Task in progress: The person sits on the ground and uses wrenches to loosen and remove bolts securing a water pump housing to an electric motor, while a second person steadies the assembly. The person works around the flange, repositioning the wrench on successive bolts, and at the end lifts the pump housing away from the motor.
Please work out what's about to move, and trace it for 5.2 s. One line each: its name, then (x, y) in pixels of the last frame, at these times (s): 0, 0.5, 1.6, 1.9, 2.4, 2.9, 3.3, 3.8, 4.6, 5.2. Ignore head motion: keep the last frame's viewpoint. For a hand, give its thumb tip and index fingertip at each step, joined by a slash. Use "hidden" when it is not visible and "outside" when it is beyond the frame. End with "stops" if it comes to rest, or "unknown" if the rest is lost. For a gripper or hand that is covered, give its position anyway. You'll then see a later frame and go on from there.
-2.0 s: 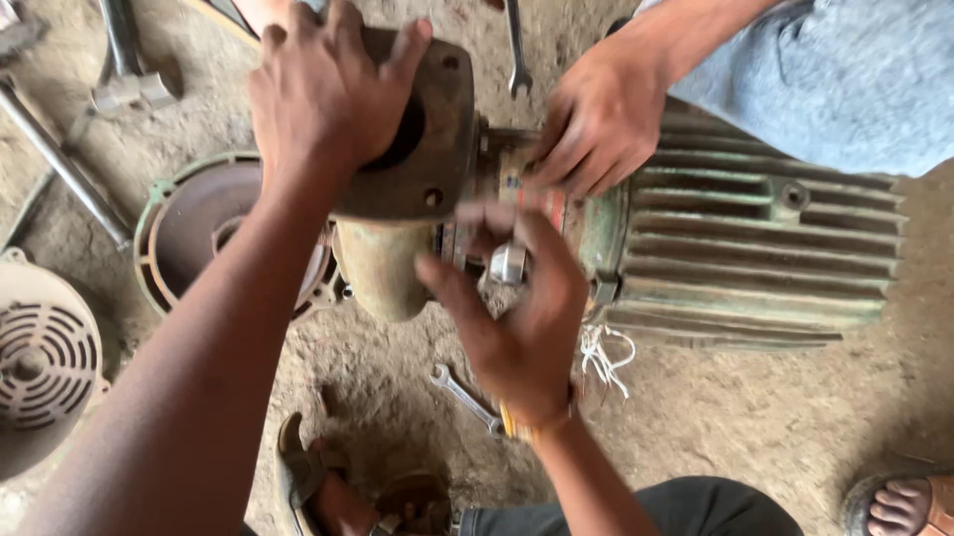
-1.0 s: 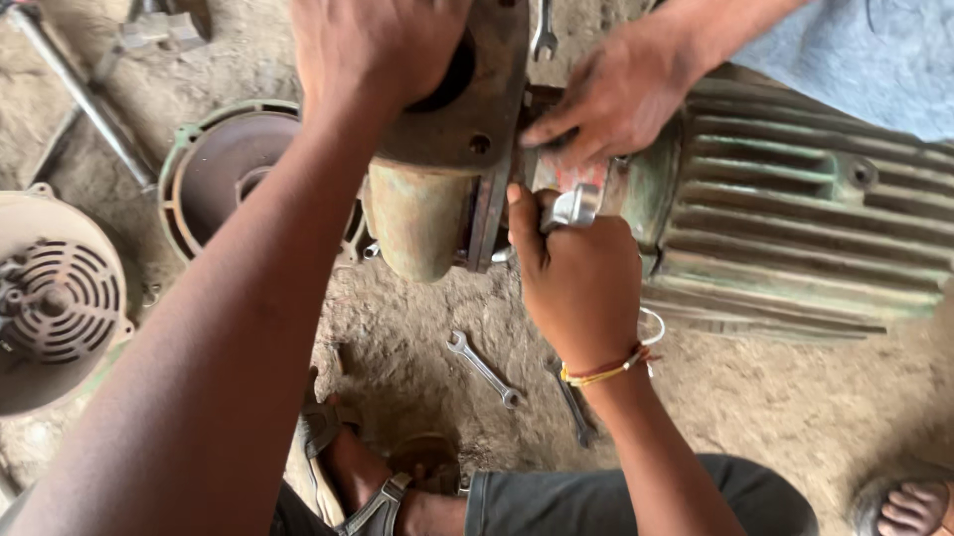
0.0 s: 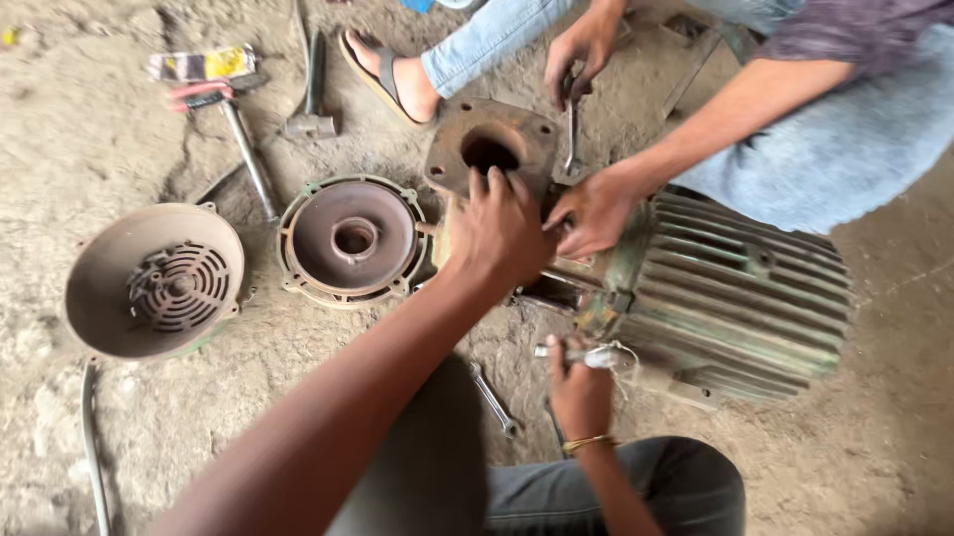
long silver offset ring wrench: (574, 354) (476, 336) (502, 367) (497, 358) (495, 362) (489, 369) (482, 361) (486, 366) (485, 362) (499, 358)
left hand: (549, 213)/(500, 173) (485, 367)/(467, 379) (488, 400)/(483, 393) (489, 390)/(480, 395) (488, 393)/(480, 400) (510, 395)/(486, 413) (489, 381)/(478, 394) (477, 409)/(465, 413) (480, 396)/(476, 400) (494, 390)/(488, 392)
right hand: (551, 338)/(560, 334) (476, 353)/(470, 333) (506, 330)/(503, 348) (499, 324)/(500, 342) (493, 320)/(496, 337) (499, 307)/(484, 327) (486, 311)/(476, 330) (491, 323)/(483, 345) (490, 321)/(497, 337) (503, 322)/(512, 337)

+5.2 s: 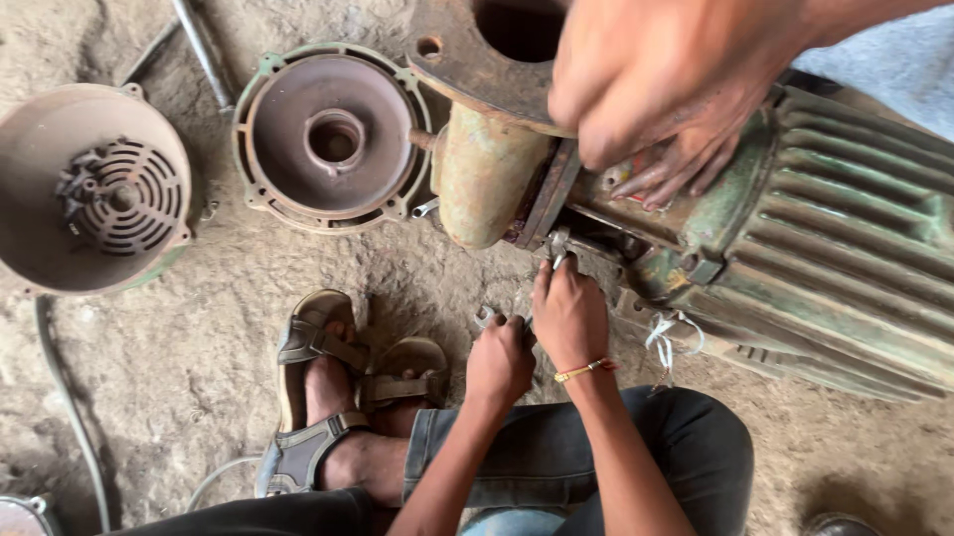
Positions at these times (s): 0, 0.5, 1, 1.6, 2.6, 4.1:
long silver offset ring wrench: (537, 302) (527, 306) (517, 321) (526, 332) (516, 290) (526, 324)
left hand: (527, 337)/(521, 337) (520, 350)/(508, 358) (540, 375)/(511, 380) (526, 372)/(502, 384) (507, 314)/(497, 318) (543, 351)/(518, 393)
right hand: (544, 262)/(554, 281) (530, 258)/(533, 278) (543, 242)/(518, 280) (541, 248)/(525, 271) (535, 247)/(547, 260) (537, 245)/(526, 270)

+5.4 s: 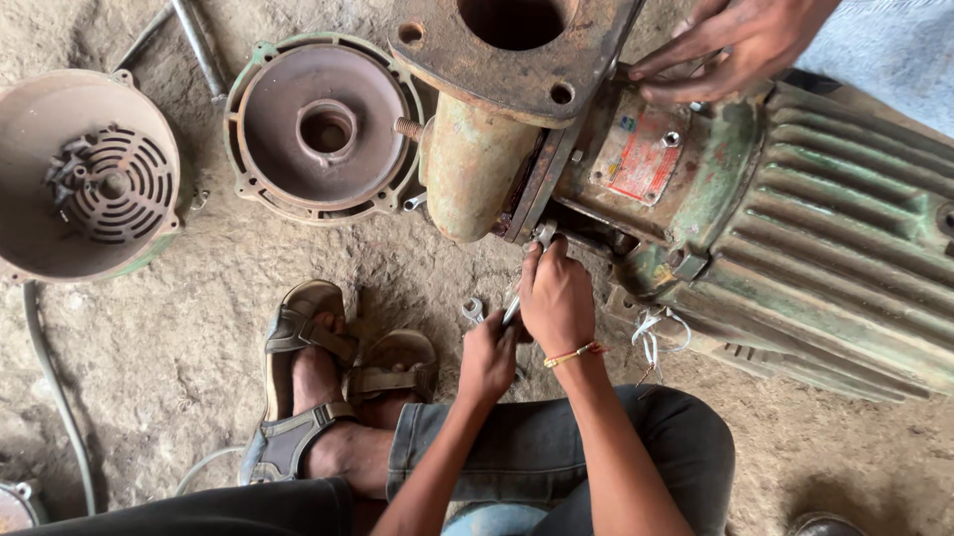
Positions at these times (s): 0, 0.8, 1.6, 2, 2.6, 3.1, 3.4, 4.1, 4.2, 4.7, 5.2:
long silver offset ring wrench: (517, 298) (514, 309) (513, 303) (515, 288) (525, 296) (516, 295) (498, 321) (512, 298) (516, 289) (527, 289) (520, 293)
left hand: (513, 324)/(517, 322) (551, 368)/(501, 373) (502, 347)/(485, 356) (506, 317)/(496, 321) (524, 328)/(525, 343) (522, 375)/(490, 377) (512, 356)/(481, 377) (503, 331)/(491, 333) (507, 318)/(499, 321) (527, 308)/(530, 301) (517, 316)/(523, 328)
right hand: (527, 244)/(538, 262) (510, 274)/(491, 299) (520, 257)/(511, 279) (522, 250)/(525, 270) (525, 255)/(527, 282) (534, 232)/(504, 268) (515, 247)/(506, 270) (522, 257)/(533, 274) (526, 253)/(539, 267) (535, 250)/(552, 264) (528, 244)/(542, 262)

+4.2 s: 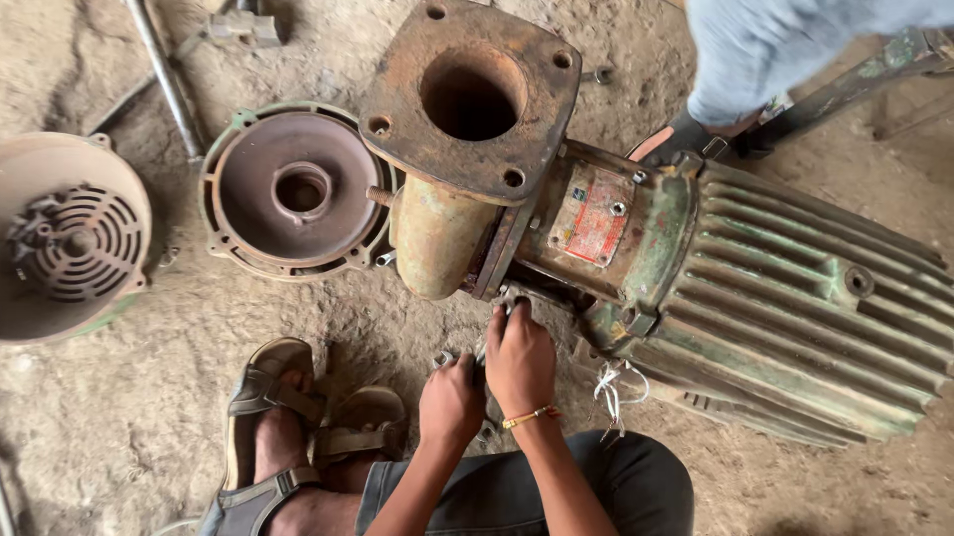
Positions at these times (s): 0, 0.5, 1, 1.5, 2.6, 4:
left hand: (479, 371)/(471, 374) (499, 360)/(502, 353) (489, 368)/(495, 380) (484, 394)/(464, 408) (482, 364)/(475, 365) (482, 380)/(469, 402)
right hand: (495, 308)/(508, 321) (504, 305)/(521, 318) (497, 300)/(511, 317) (485, 291)/(479, 315) (492, 293)/(506, 309) (476, 293)/(488, 298)

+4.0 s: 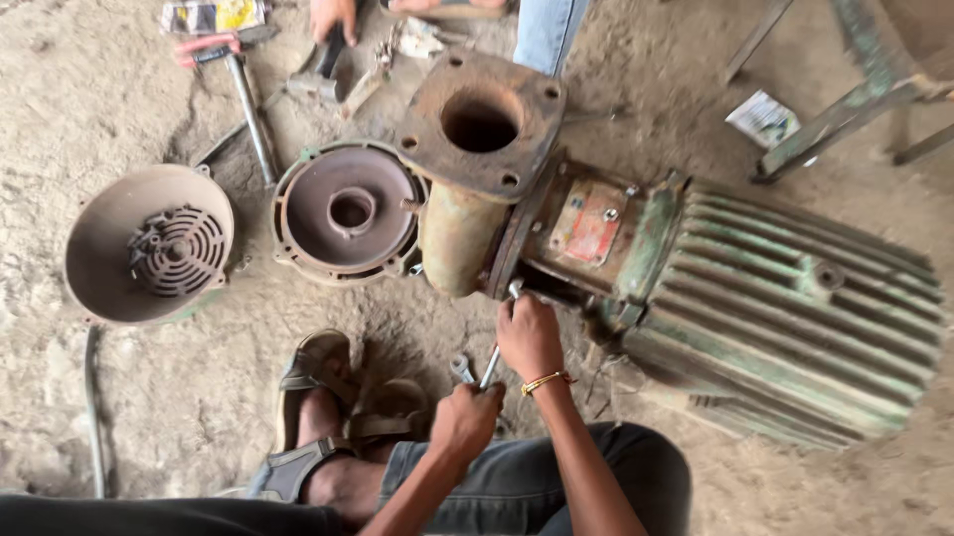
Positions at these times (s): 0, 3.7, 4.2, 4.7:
long silver offset ring wrench: (495, 354) (440, 445) stops
left hand: (504, 386)/(493, 407) (473, 488)/(453, 476) (474, 489)/(455, 473) (470, 496)/(450, 479)
right hand: (500, 305)/(511, 311) (431, 406)/(441, 416) stops

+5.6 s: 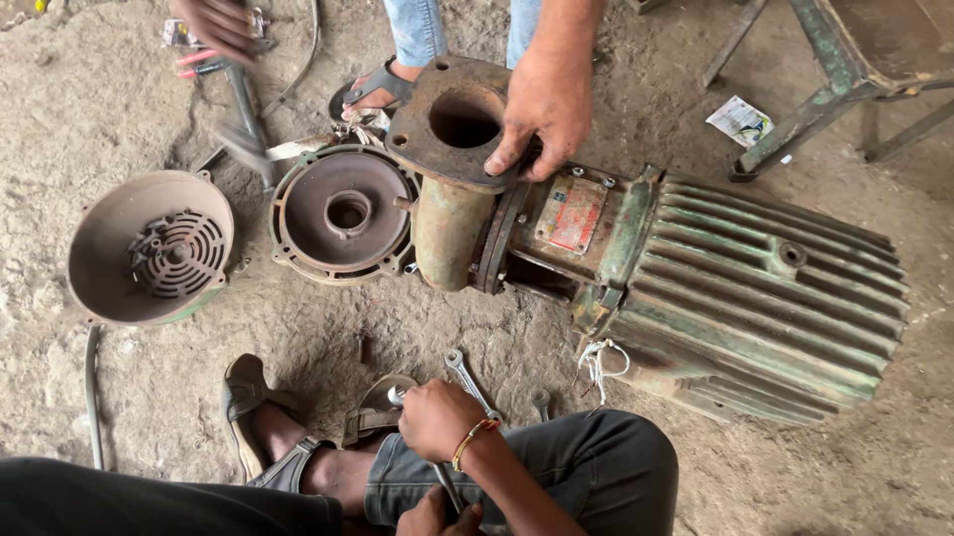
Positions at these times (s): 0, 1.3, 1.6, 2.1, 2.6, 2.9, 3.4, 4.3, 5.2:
long silver offset ring wrench: (440, 469) (448, 465) (449, 466) (448, 465) (448, 465) (449, 465) (449, 465) (449, 467) (487, 353)
left hand: (476, 510)/(457, 496) (481, 511)/(465, 509) (482, 511)/(465, 508) (481, 512)/(466, 507) (480, 513)/(467, 513) (481, 513)/(466, 515) (482, 509)/(464, 517) (482, 510)/(464, 517) (484, 381)/(473, 381)
right hand: (410, 417)/(424, 424) (423, 405)/(438, 421) (425, 404)/(439, 419) (426, 405)/(438, 416) (425, 405)/(438, 418) (425, 405)/(438, 416) (425, 404)/(439, 417) (427, 403)/(438, 416) (502, 303)/(511, 320)

